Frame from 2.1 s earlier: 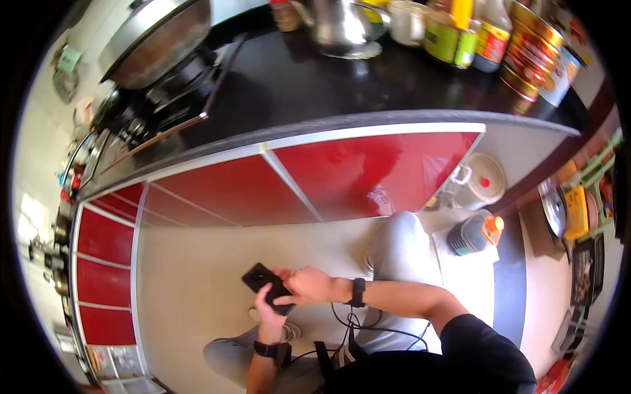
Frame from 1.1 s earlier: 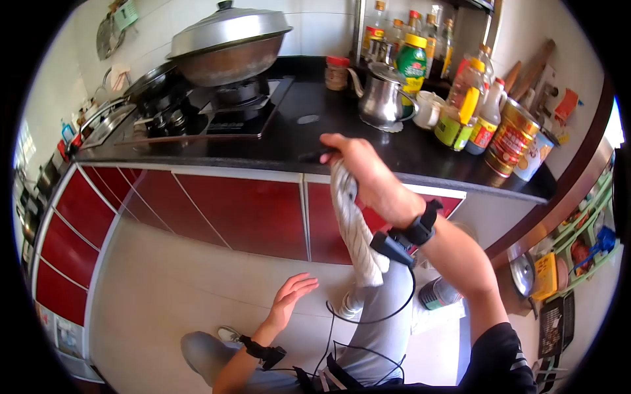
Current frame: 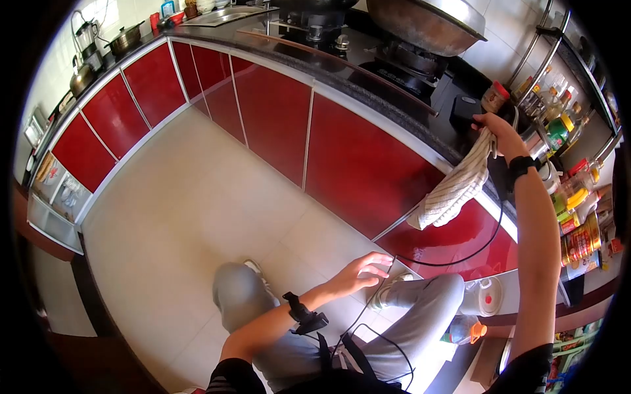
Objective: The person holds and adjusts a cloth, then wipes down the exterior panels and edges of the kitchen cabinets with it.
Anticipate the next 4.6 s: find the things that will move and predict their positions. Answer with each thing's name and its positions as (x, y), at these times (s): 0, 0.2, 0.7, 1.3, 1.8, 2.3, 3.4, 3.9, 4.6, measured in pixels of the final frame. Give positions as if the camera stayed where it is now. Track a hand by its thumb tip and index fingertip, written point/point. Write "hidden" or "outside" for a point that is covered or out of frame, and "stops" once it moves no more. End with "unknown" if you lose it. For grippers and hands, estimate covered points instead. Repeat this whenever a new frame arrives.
white striped cloth: (456, 187) (453, 188) (452, 189) (453, 189) (399, 226) (386, 273) (522, 272) (556, 268) (509, 206)
left hand: (378, 283)/(390, 259) (377, 285)/(390, 262) (375, 285)/(390, 265) (376, 282)/(389, 264) (385, 267)/(373, 231) (377, 278)/(370, 269) (496, 229)/(503, 227) (564, 255)/(566, 245) (496, 181)/(500, 159)
right hand: (475, 114)/(478, 119) (476, 120)/(480, 126) (475, 121)/(477, 129) (471, 118)/(477, 130) (390, 195)/(398, 207) (396, 280)/(400, 259) (534, 286)/(546, 288) (568, 277)/(574, 273) (492, 185)/(512, 170)

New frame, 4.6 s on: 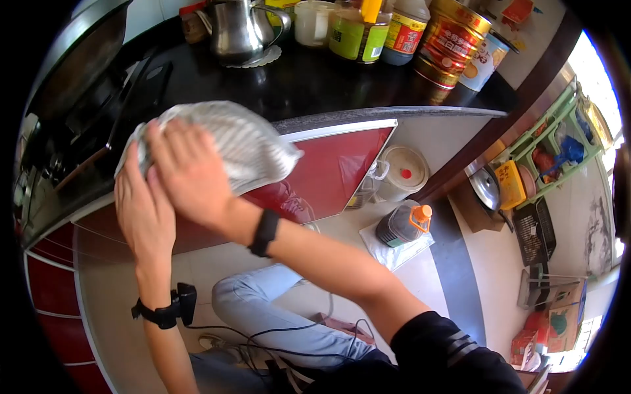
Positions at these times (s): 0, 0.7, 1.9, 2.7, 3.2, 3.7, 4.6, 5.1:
white striped cloth: (227, 143) (335, 107) (280, 147) (282, 145) (375, 135) (248, 171) (250, 172) (266, 168)
left hand: (153, 166)/(137, 137) (319, 141)/(290, 94) (279, 187)/(267, 156) (296, 172)/(285, 154) (352, 163)/(355, 141) (244, 207)/(236, 189) (263, 197)/(240, 186) (263, 192)/(267, 182)
right hand: (159, 171)/(162, 121) (300, 135)/(306, 97) (280, 189)/(282, 148) (296, 169)/(288, 142) (365, 158)/(368, 136) (253, 198)/(240, 172) (262, 198)/(258, 174) (267, 191)/(264, 179)

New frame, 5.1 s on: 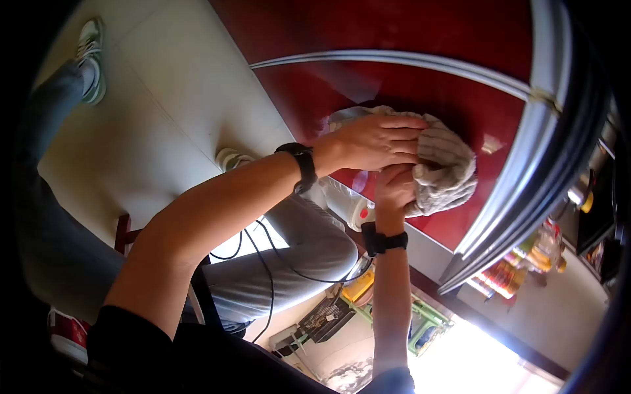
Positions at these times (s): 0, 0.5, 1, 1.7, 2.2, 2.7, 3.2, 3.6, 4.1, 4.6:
white striped cloth: (436, 163) (320, 105) (475, 175) (371, 161) (439, 214) (360, 162) (427, 146) (399, 67) (392, 85) (389, 73)
left hand: (396, 147)/(408, 150) (290, 119)/(297, 101) (443, 193)/(473, 177) (343, 171)/(360, 163) (418, 212)/(422, 211) (321, 156)/(338, 146) (383, 78)/(395, 61) outside (338, 49)/(315, 35) (255, 13)/outside
right hand: (400, 155)/(414, 148) (290, 117)/(302, 95) (447, 192)/(449, 190) (339, 166)/(355, 157) (411, 198)/(421, 195) (342, 156)/(341, 157) (393, 162)/(412, 148) (370, 104)/(396, 84) (385, 95)/(409, 85) (413, 96)/(421, 79)

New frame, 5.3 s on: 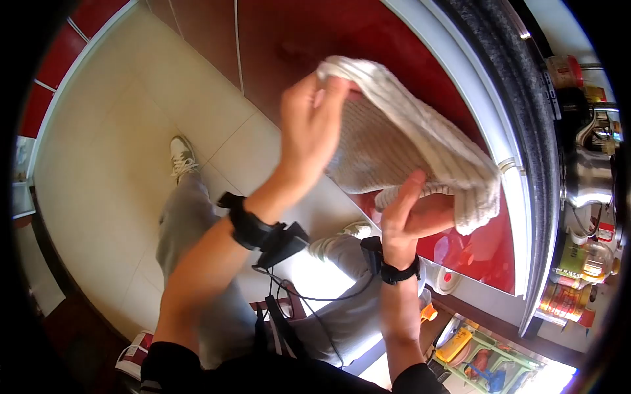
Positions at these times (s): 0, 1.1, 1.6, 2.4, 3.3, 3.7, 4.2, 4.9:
white striped cloth: (409, 138) (392, 101) (465, 172) (474, 196) (455, 176) (448, 172) (367, 119) (394, 79)
left hand: (346, 74)/(354, 79) (370, 96)/(338, 41) (459, 213)/(474, 202) (464, 238)/(481, 219) (434, 210)/(447, 188) (406, 196)/(420, 175) (348, 148)/(349, 105) (386, 118)/(400, 81)
right hand: (420, 173)/(457, 170) (350, 132)/(384, 89) (454, 217)/(494, 221) (451, 236)/(482, 208) (451, 197)/(482, 185) (425, 191)/(469, 166) (324, 114)/(343, 95) (388, 113)/(428, 92)

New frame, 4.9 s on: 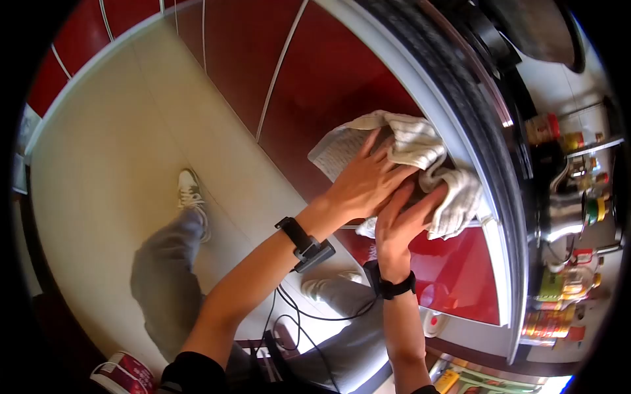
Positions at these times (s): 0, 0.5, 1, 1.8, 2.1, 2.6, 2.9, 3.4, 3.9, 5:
white striped cloth: (414, 158) (338, 60) (275, 134) (357, 161) (385, 177) (317, 183) (298, 181) (352, 217) (409, 223) (345, 238)
left hand: (403, 186)/(417, 158) (333, 69)/(327, 38) (273, 141)/(268, 128) (387, 170)/(362, 144) (417, 189)/(397, 155) (327, 190)/(312, 169) (303, 190)/(302, 181) (369, 234)/(359, 211) (421, 249)/(414, 217) (328, 260)/(329, 240)
right hand: (409, 185)/(439, 170) (305, 77)/(312, 43) (272, 157)/(274, 147) (346, 182)/(345, 159) (380, 204)/(394, 172) (305, 202)/(311, 182) (288, 195)/(291, 184) (342, 235)/(348, 222) (395, 245)/(414, 222) (327, 249)/(340, 233)

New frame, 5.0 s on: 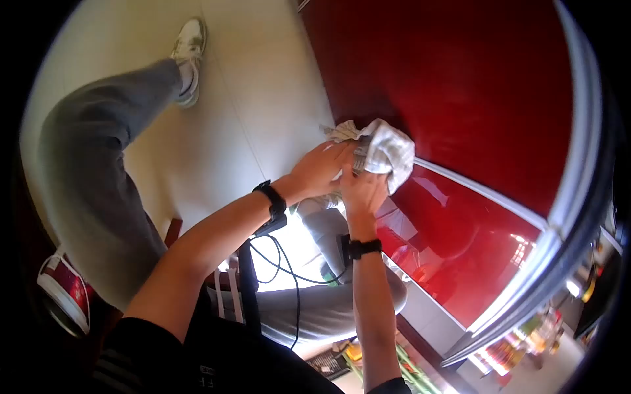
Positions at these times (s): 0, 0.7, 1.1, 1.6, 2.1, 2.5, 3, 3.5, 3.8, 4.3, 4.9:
white striped cloth: (380, 151) (458, 278) (454, 282) (406, 167) (454, 198) (441, 255) (380, 234) (458, 266) (408, 206) (385, 191) (368, 234)
left hand: (345, 172)/(359, 145) (438, 300)/(466, 294) (440, 289)/(455, 288) (391, 190)/(404, 175) (391, 199)/(421, 168) (426, 259)/(441, 256) (377, 251)/(376, 248) (443, 286)/(465, 266) (403, 217)/(418, 191) (369, 227)/(388, 201) (339, 238)/(344, 229)
right hand: (351, 157)/(376, 141) (451, 296)/(457, 296) (440, 262)/(452, 260) (385, 154)/(403, 136) (454, 225)/(492, 226) (444, 250)/(454, 244) (374, 222)/(369, 217) (436, 246)/(445, 236) (381, 195)/(391, 180) (339, 192)/(367, 174) (353, 262)/(373, 250)

